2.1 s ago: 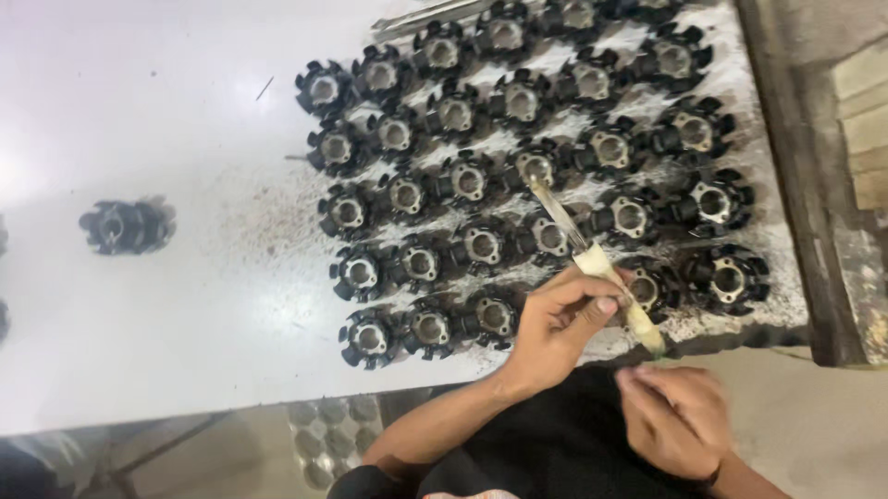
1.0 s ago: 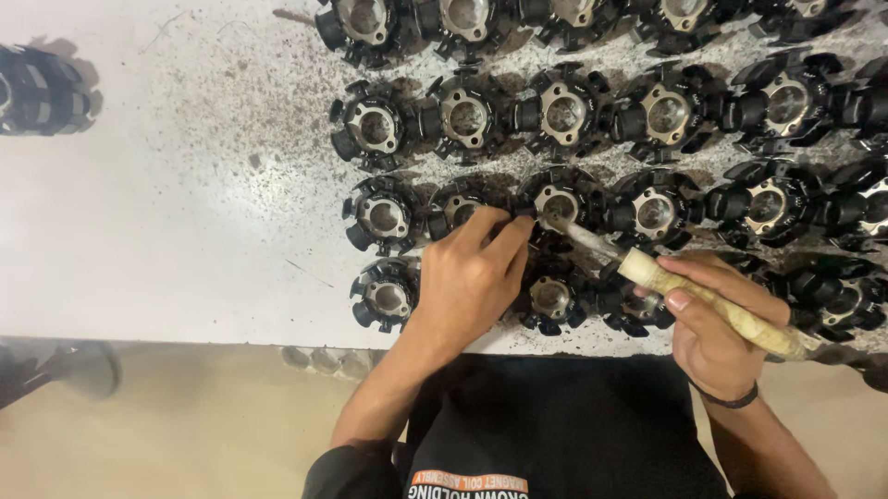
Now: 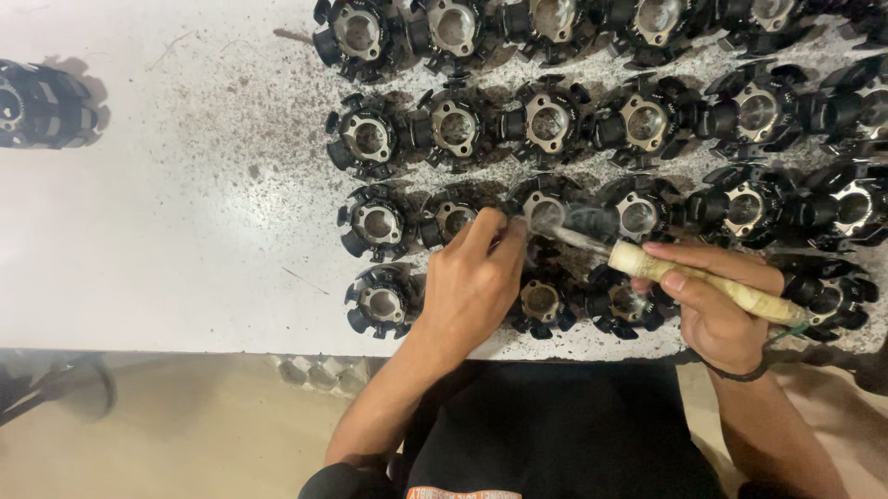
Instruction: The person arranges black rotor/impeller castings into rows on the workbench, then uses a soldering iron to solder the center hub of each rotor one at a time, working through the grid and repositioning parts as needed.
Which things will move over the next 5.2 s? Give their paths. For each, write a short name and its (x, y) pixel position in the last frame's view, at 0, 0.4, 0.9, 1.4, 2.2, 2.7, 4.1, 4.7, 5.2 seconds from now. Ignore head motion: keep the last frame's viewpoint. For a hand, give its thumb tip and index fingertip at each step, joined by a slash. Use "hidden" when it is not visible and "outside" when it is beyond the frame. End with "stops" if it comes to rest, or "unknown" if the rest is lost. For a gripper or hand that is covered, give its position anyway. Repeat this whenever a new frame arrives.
soldering iron with cream handle: (663, 272) (664, 267) (667, 265) (667, 178) (656, 176) (654, 182) (681, 56) (665, 58) (675, 44)
thin solder wire: (524, 222) (523, 222) (522, 214) (521, 108) (526, 121) (531, 115) hidden (527, 6) (517, 1)
left hand: (509, 248)/(518, 224) (512, 249)/(517, 223) (504, 245)/(518, 219) (487, 121)/(522, 94) (506, 125)/(521, 118) (506, 137)/(515, 129) (492, 24)/outside (507, 32)/(510, 23) (503, 14)/(512, 16)
right hand: (677, 275)/(663, 253) (678, 274)/(661, 253) (691, 265)/(675, 245) (675, 176)/(659, 159) (671, 174)/(650, 163) (667, 178)/(649, 158) (697, 57)/(682, 39) (681, 50)/(660, 30) (686, 43)/(665, 22)

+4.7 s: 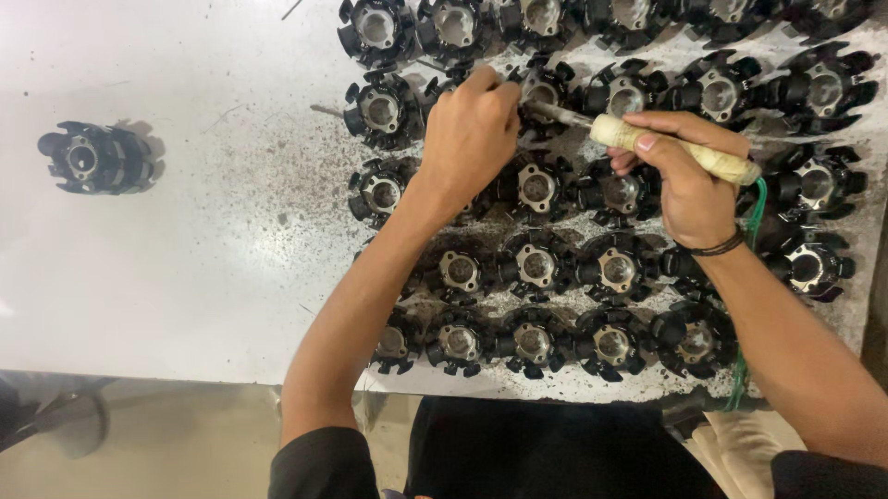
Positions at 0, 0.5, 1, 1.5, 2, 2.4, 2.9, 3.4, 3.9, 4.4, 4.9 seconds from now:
soldering iron with cream handle: (637, 140) (645, 130) (645, 130) (707, 111) (634, 14) (637, 29) (636, 30) (637, 30) (636, 29) outside (724, 43)
thin solder wire: (522, 94) (513, 91) (519, 96) (515, 63) (511, 30) (508, 3) (513, 10) (515, 7) (513, 9) (431, 192) (595, 5)
left hand: (505, 113)/(508, 106) (501, 101)/(509, 102) (501, 110)/(515, 101) (503, 122)/(516, 101) outside (495, 6)/outside (502, 17)/(509, 7) (501, 15)/(506, 16) (498, 16)/(509, 7) outside (572, 14)/outside
right hand: (649, 135)/(632, 118) (653, 129)/(636, 112) (652, 132)/(636, 112) (713, 107)/(692, 91) (647, 4)/outside (645, 20)/(628, 7) (647, 20)/(626, 13) (653, 15)/(633, 9) (653, 14)/(631, 8) outside (741, 34)/(721, 21)

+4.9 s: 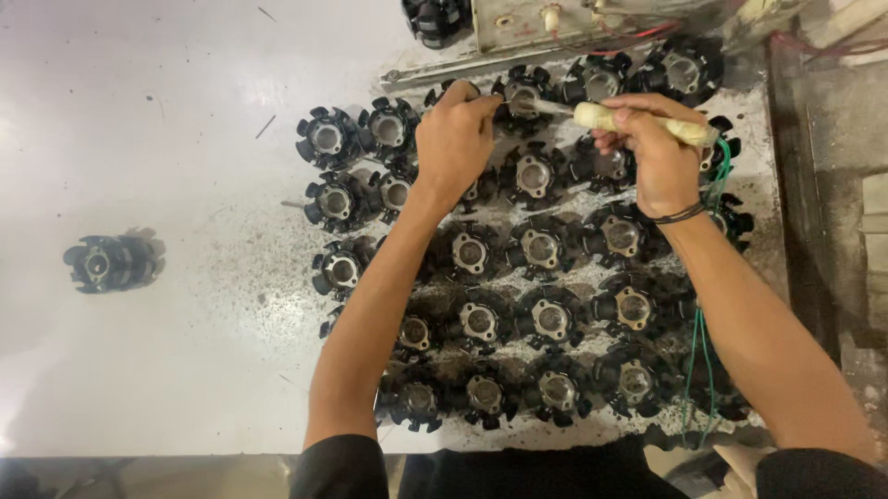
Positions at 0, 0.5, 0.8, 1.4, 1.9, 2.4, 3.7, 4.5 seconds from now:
soldering iron with cream handle: (615, 121) (610, 112) (617, 115) (613, 116) (612, 114) (634, 209) (628, 201) (643, 281)
thin solder wire: (505, 103) (504, 99) (508, 100) (507, 104) (502, 102) (518, 175) (516, 177) (524, 252)
left hand: (488, 111)/(501, 98) (491, 105)/(500, 99) (497, 107)/(502, 107) (494, 115)/(504, 106) (494, 109)/(495, 105) (497, 187)/(510, 177) (503, 191)/(512, 182) (507, 269)/(517, 251)
right hand: (625, 113)/(609, 104) (619, 107)/(602, 101) (625, 108)/(609, 104) (628, 105)/(612, 103) (629, 103)/(609, 98) (642, 202)/(625, 191) (643, 195)/(623, 184) (651, 281)/(634, 265)

